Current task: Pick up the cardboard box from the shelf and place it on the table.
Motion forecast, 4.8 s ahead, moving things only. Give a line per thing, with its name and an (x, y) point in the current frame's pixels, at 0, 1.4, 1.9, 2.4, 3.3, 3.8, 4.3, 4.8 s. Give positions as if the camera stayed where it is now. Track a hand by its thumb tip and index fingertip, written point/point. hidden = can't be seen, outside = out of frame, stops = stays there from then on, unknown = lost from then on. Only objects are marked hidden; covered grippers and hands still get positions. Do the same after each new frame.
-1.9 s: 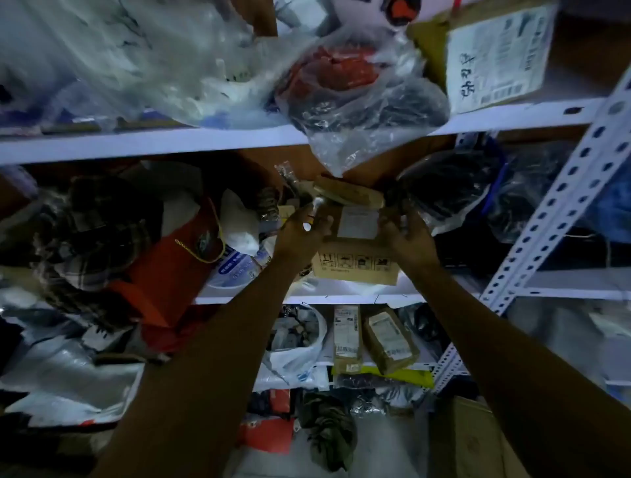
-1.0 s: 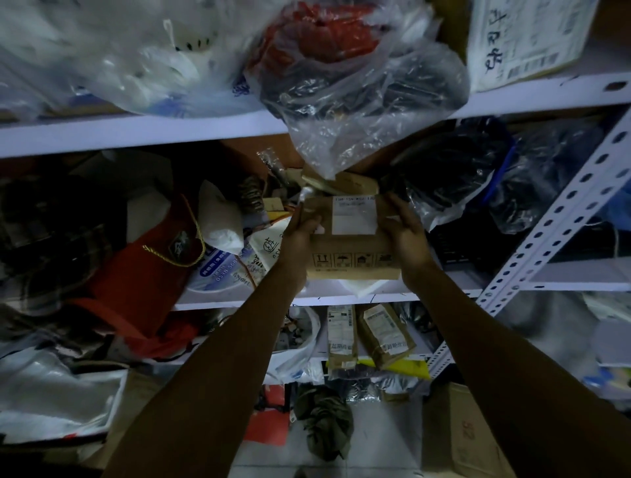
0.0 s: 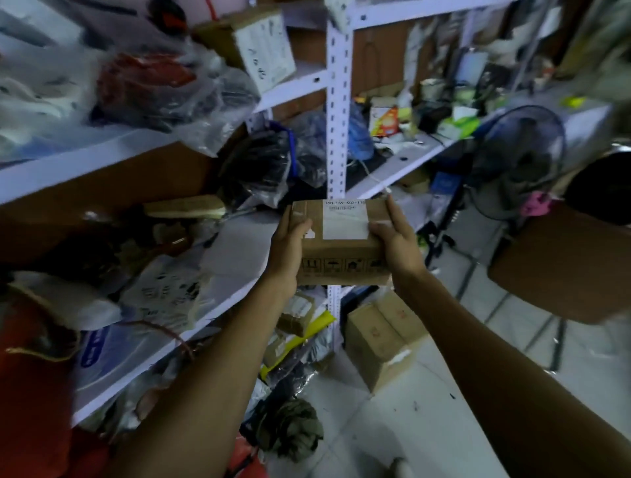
wide taped cardboard box with white label: (340, 240) outside outside hidden hidden hidden hidden hidden
left hand: (310, 219)/(304, 203) outside outside unknown

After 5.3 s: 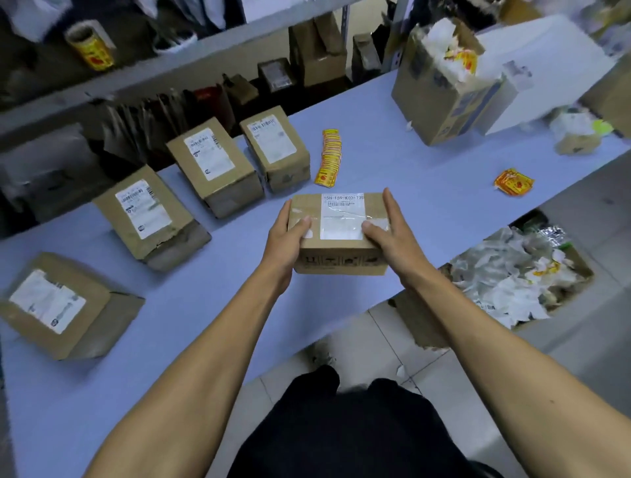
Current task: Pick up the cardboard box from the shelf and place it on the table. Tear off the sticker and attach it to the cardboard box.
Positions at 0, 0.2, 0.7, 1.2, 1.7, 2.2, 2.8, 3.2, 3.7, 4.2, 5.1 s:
wide taped cardboard box with white label: (339, 232) (322, 219) (308, 210) (304, 224) (306, 229) stops
yellow and red fragile sticker: hidden hidden (328, 169) (328, 169) (328, 169) (328, 169) (331, 171) (334, 163) (327, 165) (319, 179) (322, 192)
left hand: (306, 219)/(300, 202) (288, 209)/(279, 195) (296, 203)/(264, 198) (309, 225)/(270, 220) (324, 202)/(298, 185) (320, 202)/(297, 187) (320, 201)/(298, 186) (318, 199)/(297, 187) (320, 173)/(322, 171) (312, 180)/(317, 185) (329, 184)/(326, 181)
right hand: (362, 221)/(383, 188) (341, 204)/(357, 171) (327, 191)/(331, 158) (323, 209)/(322, 173) (345, 188)/(340, 177) (326, 182)/(327, 166) (350, 183)/(346, 181) (339, 162)/(331, 166) (336, 158)/(325, 152) (333, 175)/(330, 176) (331, 181)/(332, 186)

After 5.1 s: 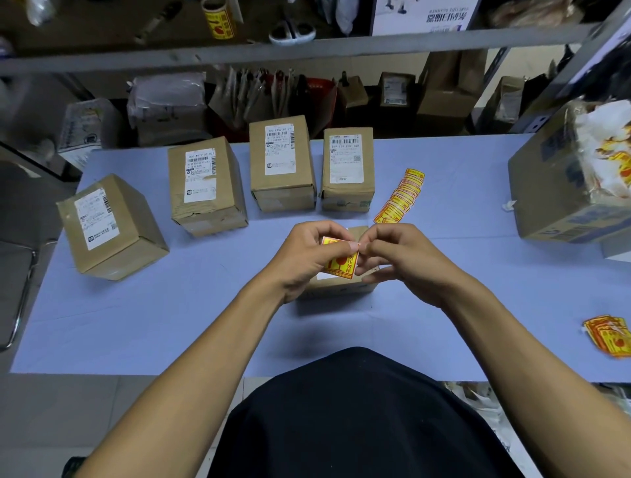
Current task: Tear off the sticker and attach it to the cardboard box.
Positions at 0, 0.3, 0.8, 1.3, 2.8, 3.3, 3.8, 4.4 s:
yellow and red fragile sticker: (339, 257) (338, 259) (334, 261) (329, 249) (382, 240) (369, 246) (356, 247) (372, 238)
white sticker backing paper: hidden hidden hidden hidden (380, 244) (413, 275) hidden hidden
left hand: (357, 248)/(354, 245) (356, 254)/(355, 247) (352, 258)/(354, 250) (353, 247)/(351, 239) (373, 237)/(380, 240) (352, 242)/(358, 247) (339, 247)/(343, 248) (345, 247)/(346, 250)
right hand: (361, 246)/(357, 253) (362, 246)/(358, 254) (356, 253)/(354, 259) (355, 242)/(350, 248) (393, 238)/(388, 246) (431, 269)/(426, 280) (388, 259)/(388, 249) (376, 244)/(380, 244)

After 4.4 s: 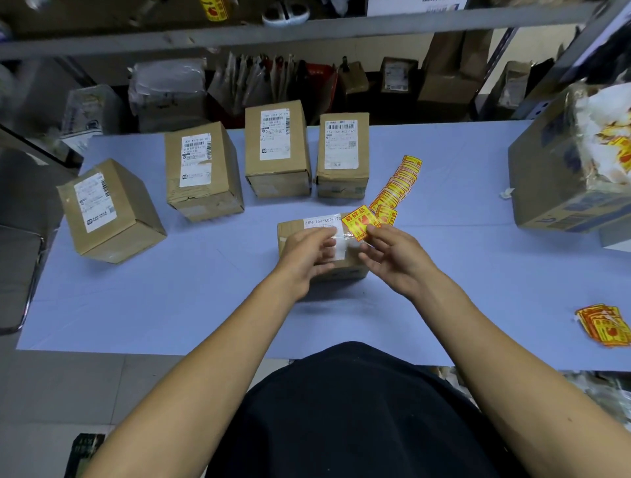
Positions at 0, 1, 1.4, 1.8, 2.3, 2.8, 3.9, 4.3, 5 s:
wide taped cardboard box with white label: (322, 248) (322, 248) (322, 248) (322, 248) (322, 248) (321, 242) (455, 215) (465, 221) (465, 220)
yellow and red fragile sticker: (361, 222) (357, 251) (357, 252) (358, 253) (354, 253) (355, 253) (486, 233) (495, 240) (503, 239)
left hand: (334, 230)/(335, 234) (344, 248)/(344, 253) (341, 248)/(341, 254) (347, 249)/(337, 254) (330, 248)/(318, 220) (302, 230)/(275, 209) (436, 191)/(431, 194) (446, 200)/(445, 208) (421, 186)/(410, 158)
right hand: (365, 228)/(369, 228) (364, 247)/(366, 253) (365, 247)/(365, 252) (366, 246)/(368, 254) (343, 239)/(354, 235) (353, 224)/(368, 219) (488, 204)/(477, 206) (498, 211)/(485, 215) (477, 198)/(497, 177)

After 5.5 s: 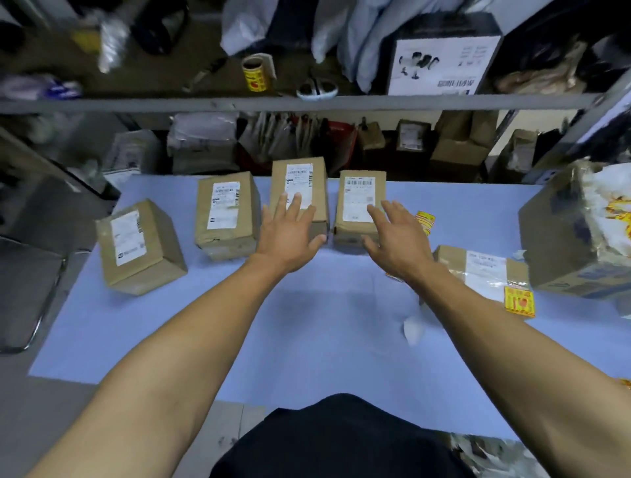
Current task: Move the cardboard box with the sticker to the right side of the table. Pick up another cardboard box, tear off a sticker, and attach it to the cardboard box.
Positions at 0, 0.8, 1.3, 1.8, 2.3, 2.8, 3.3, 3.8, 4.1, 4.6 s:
small narrow cardboard box with barcode label: (359, 208) (359, 208) (360, 204) (359, 222) (344, 275) stops
yellow and red fragile sticker: (397, 268) (397, 268) (397, 268) (397, 268) (397, 268) (396, 265) (397, 270) (370, 265) (357, 260) (335, 270)
left hand: (321, 233)/(309, 203) (354, 207)/(347, 184) (356, 186)/(336, 181) (352, 205)/(347, 205) (335, 258)/(330, 253) (355, 269)/(351, 242) (355, 269)/(351, 242) (359, 251)/(358, 247) (345, 262)/(341, 261) (335, 267)/(340, 265)
right hand: (365, 237)/(373, 205) (374, 210)/(384, 190) (375, 190)/(386, 188) (370, 213)/(367, 207) (354, 265)/(353, 257) (396, 266)/(405, 257) (397, 275)/(406, 268) (362, 265)/(363, 262) (361, 264)/(367, 258) (355, 271)/(350, 275)

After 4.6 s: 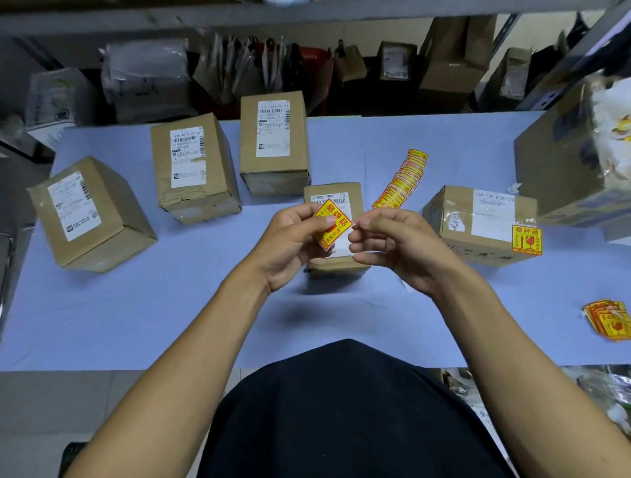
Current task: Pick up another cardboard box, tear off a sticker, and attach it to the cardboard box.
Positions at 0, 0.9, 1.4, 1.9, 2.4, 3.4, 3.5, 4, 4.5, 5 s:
yellow and red fragile sticker: (331, 224) (329, 224) (349, 234) (347, 236) (349, 244) (357, 249) (372, 242) (359, 248) (361, 254) (358, 255)
white sticker backing paper: hidden hidden hidden (379, 246) (403, 291) hidden hidden hidden (398, 295) (398, 295)
left hand: (333, 220)/(339, 217) (335, 221)/(340, 216) (353, 229)/(354, 232) (329, 227)/(338, 231) (328, 236)/(335, 243) (324, 238)/(333, 246) (317, 233)/(328, 242) (352, 247)/(354, 251) (349, 251)/(349, 253) (347, 245)/(345, 253)
right hand: (357, 223)/(354, 228) (349, 226)/(346, 232) (355, 228)/(348, 238) (398, 247)/(392, 258) (418, 294)/(423, 302) (366, 257)/(365, 259) (373, 249)/(377, 250) (371, 258)/(374, 255) (370, 253)/(370, 258) (368, 249)/(370, 258)

